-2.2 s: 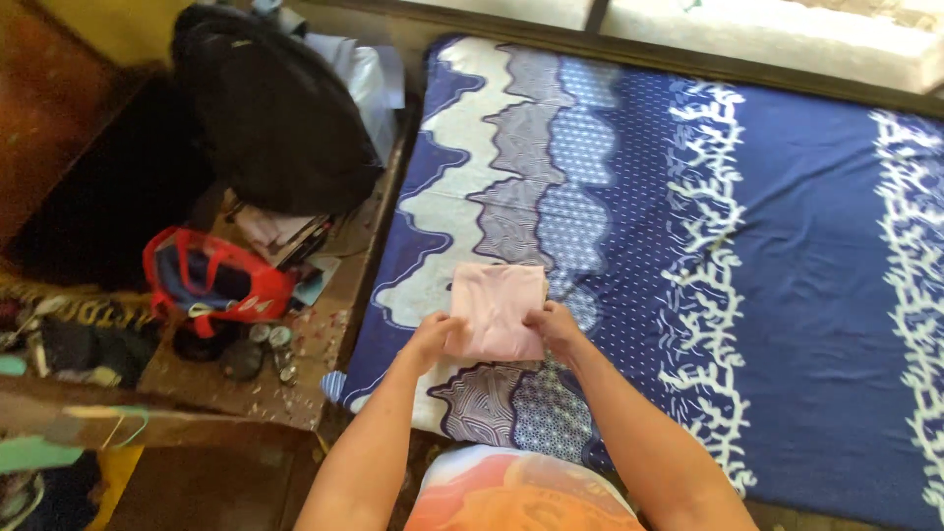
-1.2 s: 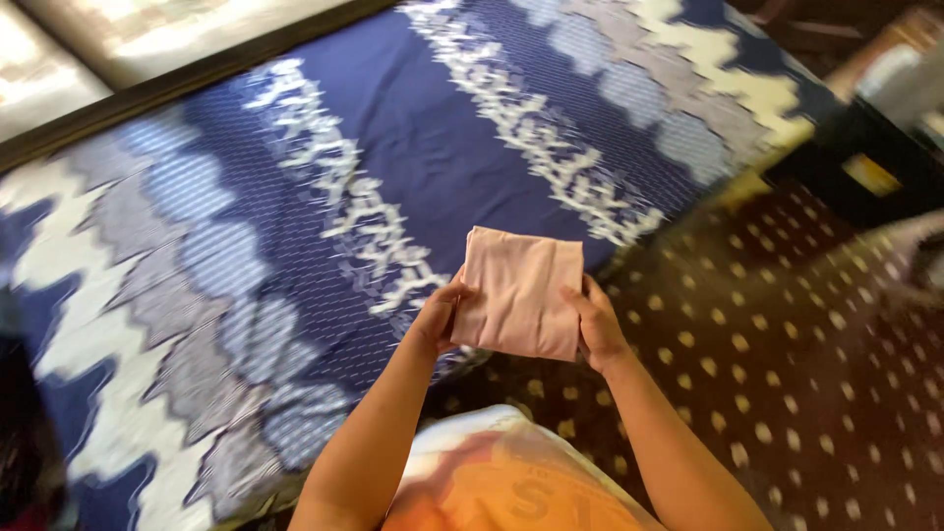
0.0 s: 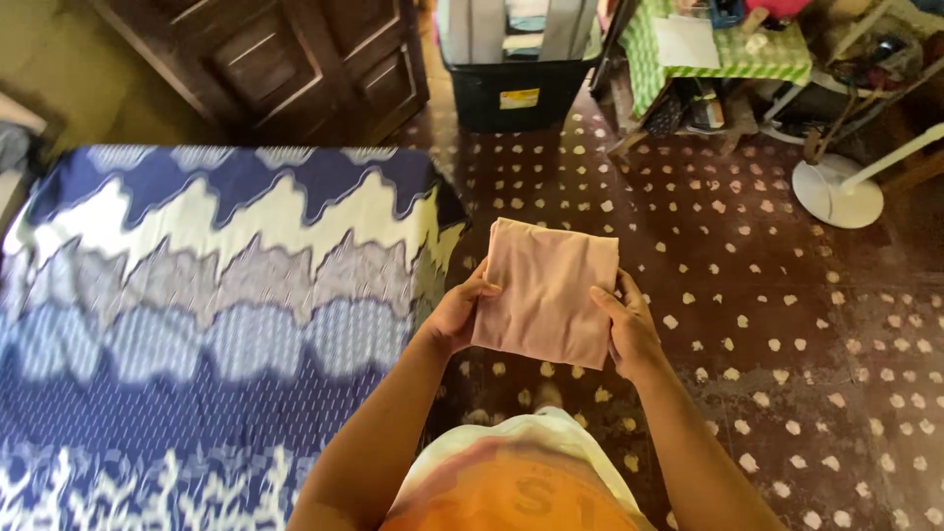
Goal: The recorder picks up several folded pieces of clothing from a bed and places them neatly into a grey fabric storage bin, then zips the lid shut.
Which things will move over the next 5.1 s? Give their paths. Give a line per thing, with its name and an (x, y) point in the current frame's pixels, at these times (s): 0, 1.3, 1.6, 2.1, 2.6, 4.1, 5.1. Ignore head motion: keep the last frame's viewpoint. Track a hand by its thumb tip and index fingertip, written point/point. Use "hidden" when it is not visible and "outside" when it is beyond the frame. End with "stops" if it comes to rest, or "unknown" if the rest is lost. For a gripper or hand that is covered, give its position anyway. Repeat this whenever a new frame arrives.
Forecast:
folded pink garment: (546, 292) outside outside outside outside stops
left hand: (496, 294)/(511, 248) outside outside outside outside outside outside
right hand: (595, 287)/(595, 269) outside outside outside outside outside outside

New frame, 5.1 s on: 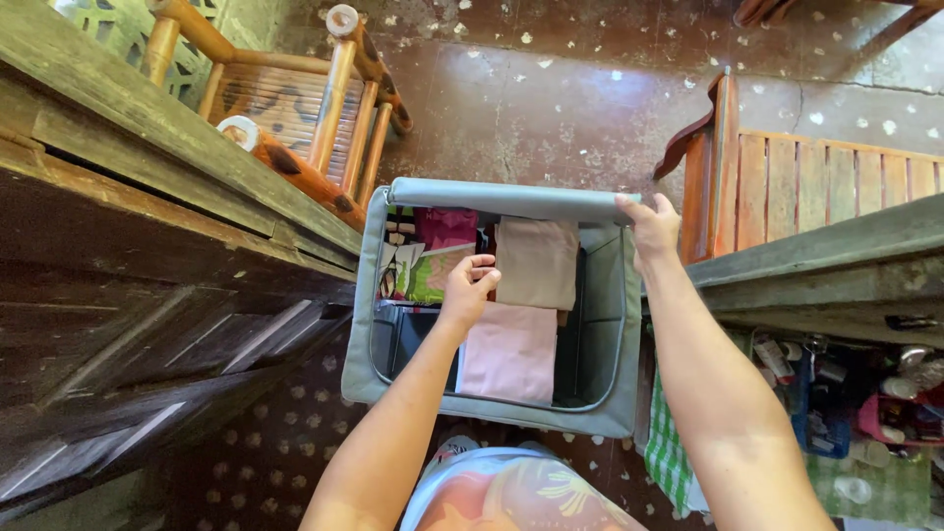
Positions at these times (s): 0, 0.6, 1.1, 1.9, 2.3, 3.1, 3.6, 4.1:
left hand: (498, 274)/(494, 261) (496, 252)/(496, 241) (464, 341)/(468, 340) (458, 399)/(464, 406) (458, 400)/(463, 406) (431, 393)/(433, 398) (433, 396)/(432, 407) (362, 262)/(364, 244)
right hand: (621, 199)/(656, 192) (627, 257)/(630, 236) (605, 420)/(583, 377) (623, 240)/(620, 228) (627, 248)/(628, 247) (588, 430)/(596, 425) (457, 413)/(469, 416) (458, 413)/(468, 423)

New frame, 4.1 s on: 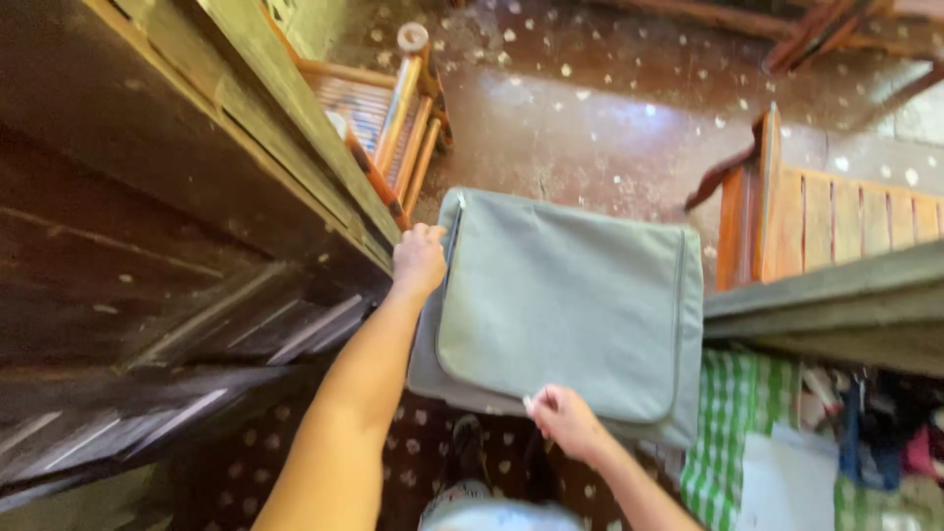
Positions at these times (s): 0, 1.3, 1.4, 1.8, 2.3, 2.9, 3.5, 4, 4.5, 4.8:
left hand: (440, 248)/(442, 232) (443, 260)/(443, 261) (437, 288)/(436, 287) (435, 368)/(433, 367) (439, 362)/(431, 352) (453, 348)/(434, 340) (458, 375)/(434, 358) (445, 369)/(441, 366) (536, 411)/(527, 401) (525, 429)/(517, 414)
right hand: (529, 402)/(538, 414) (531, 404)/(535, 409) (531, 404)/(534, 408) (537, 402)/(546, 404) (537, 406)/(545, 407) (535, 403)/(543, 407) (539, 404)/(544, 408) (543, 404)/(550, 408) (542, 405)/(549, 406) (561, 429)/(562, 420)

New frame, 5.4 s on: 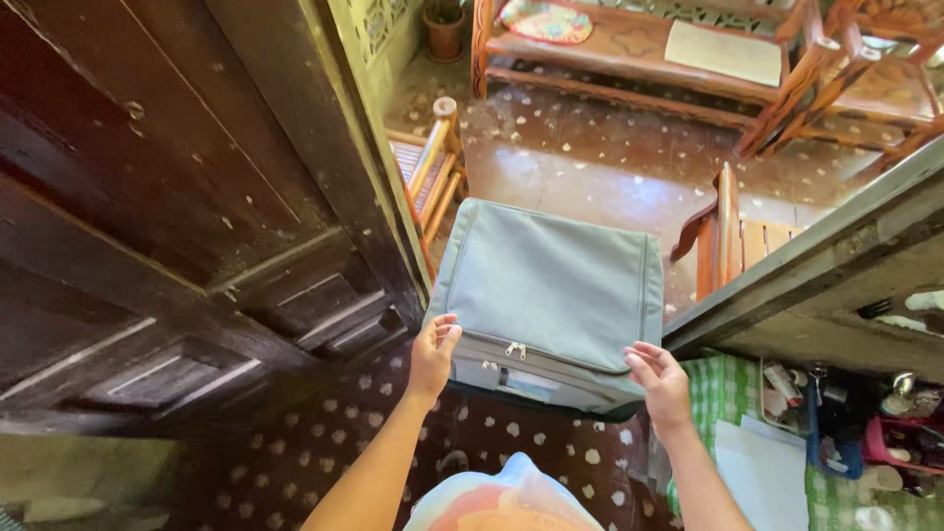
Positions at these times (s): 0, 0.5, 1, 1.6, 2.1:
left hand: (457, 328)/(456, 318) (458, 315)/(454, 293) (447, 321)/(443, 300) (438, 340)/(435, 321) (406, 462)/(407, 450)
right hand: (634, 356)/(635, 343) (625, 361)/(629, 344) (630, 372)/(633, 358) (626, 385)/(627, 371) (594, 495)/(600, 482)

